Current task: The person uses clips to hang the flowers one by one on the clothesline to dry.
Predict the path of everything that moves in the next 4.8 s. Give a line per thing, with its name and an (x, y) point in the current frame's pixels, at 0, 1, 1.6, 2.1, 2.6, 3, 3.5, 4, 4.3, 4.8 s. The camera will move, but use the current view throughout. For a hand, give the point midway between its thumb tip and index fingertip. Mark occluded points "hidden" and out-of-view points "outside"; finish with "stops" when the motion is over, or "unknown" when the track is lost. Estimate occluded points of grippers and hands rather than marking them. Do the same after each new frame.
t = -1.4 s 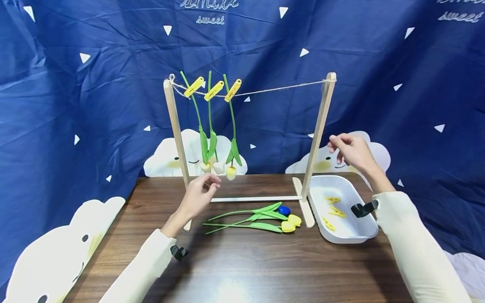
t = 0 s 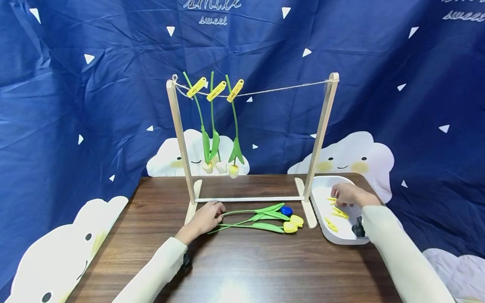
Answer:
yellow tulip: (265, 213) (265, 210) (263, 207) (266, 199) (269, 193) (272, 185) (256, 182) (257, 166) (255, 161) (258, 153)
yellow clothespin: (333, 199) (331, 191) (331, 181) (330, 174) (326, 166) (324, 161) (318, 163) (299, 155) (288, 144) (283, 113)
left hand: (229, 214) (229, 209) (234, 201) (239, 192) (246, 180) (251, 168) (257, 154) (258, 132) (266, 123) (271, 114)
right hand: (341, 201) (336, 195) (331, 183) (329, 176) (325, 167) (324, 164) (318, 165) (298, 157) (288, 145) (283, 111)

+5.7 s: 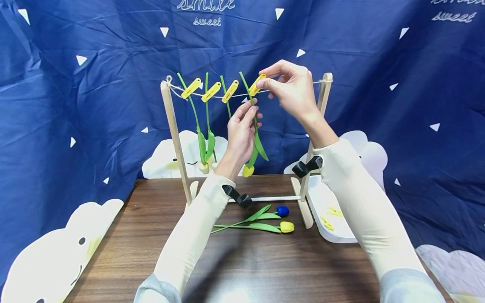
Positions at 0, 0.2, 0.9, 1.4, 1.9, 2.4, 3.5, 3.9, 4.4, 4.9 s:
yellow clothespin: (335, 212) (335, 212) (335, 212) (335, 212) (335, 212) (335, 212) (335, 212) (335, 212) (335, 212) (325, 187)
left hand: (262, 103) (261, 103) (259, 105) (258, 108) (255, 120) (240, 153) (225, 214) (221, 223) (222, 221) (228, 209)
right hand: (265, 77) (263, 77) (259, 83) (272, 86) (293, 117) (316, 149) (336, 198) (337, 211) (336, 210) (328, 189)

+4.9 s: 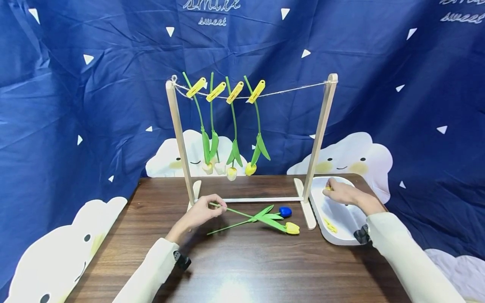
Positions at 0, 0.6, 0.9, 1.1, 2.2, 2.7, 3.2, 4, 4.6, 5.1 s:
yellow tulip: (257, 218) (260, 209) (261, 201) (266, 194) (281, 135) (277, 134) stops
yellow clothespin: (329, 189) (327, 168) (322, 169) (314, 162) (289, 97) (280, 86) (277, 90) stops
left hand: (231, 209) (247, 188) (259, 186) (267, 174) (287, 112) (283, 107) (282, 107) (277, 113) (266, 150) (245, 185)
right hand: (332, 191) (325, 170) (320, 173) (312, 165) (296, 91) (290, 77) (285, 79) (308, 104) (325, 148) (331, 184)

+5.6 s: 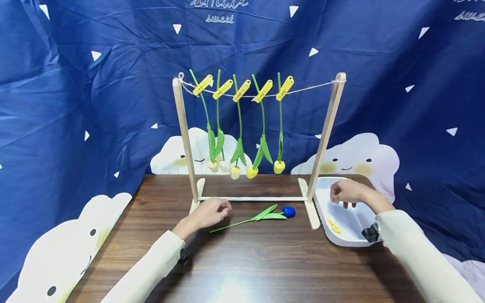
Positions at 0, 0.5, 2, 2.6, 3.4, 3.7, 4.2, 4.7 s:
blue tulip: (255, 218) (256, 218) (257, 210) (256, 200) (245, 194) (247, 190) (256, 181) (285, 165)
yellow clothespin: (334, 226) (334, 226) (331, 192) (333, 181) (331, 164) (334, 160) (327, 150) (321, 138)
left hand: (235, 209) (237, 229) (233, 212) (235, 195) (236, 176) (244, 174) (263, 163) (288, 148)
right hand: (337, 201) (337, 222) (332, 193) (332, 181) (328, 163) (330, 159) (327, 151) (320, 137)

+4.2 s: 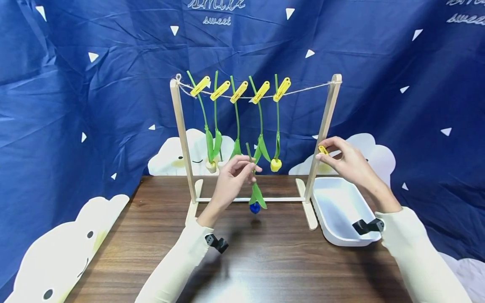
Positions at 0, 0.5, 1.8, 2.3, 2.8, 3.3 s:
blue tulip: (254, 182) (282, 165) (301, 136) (300, 132) stops
yellow clothespin: (324, 151) (317, 139) (310, 83) (303, 88) stops
left hand: (260, 164) (285, 148) (311, 108) (309, 105) (306, 106) (301, 118)
right hand: (323, 151) (317, 138) (323, 71) (313, 76) (312, 78) (327, 86)

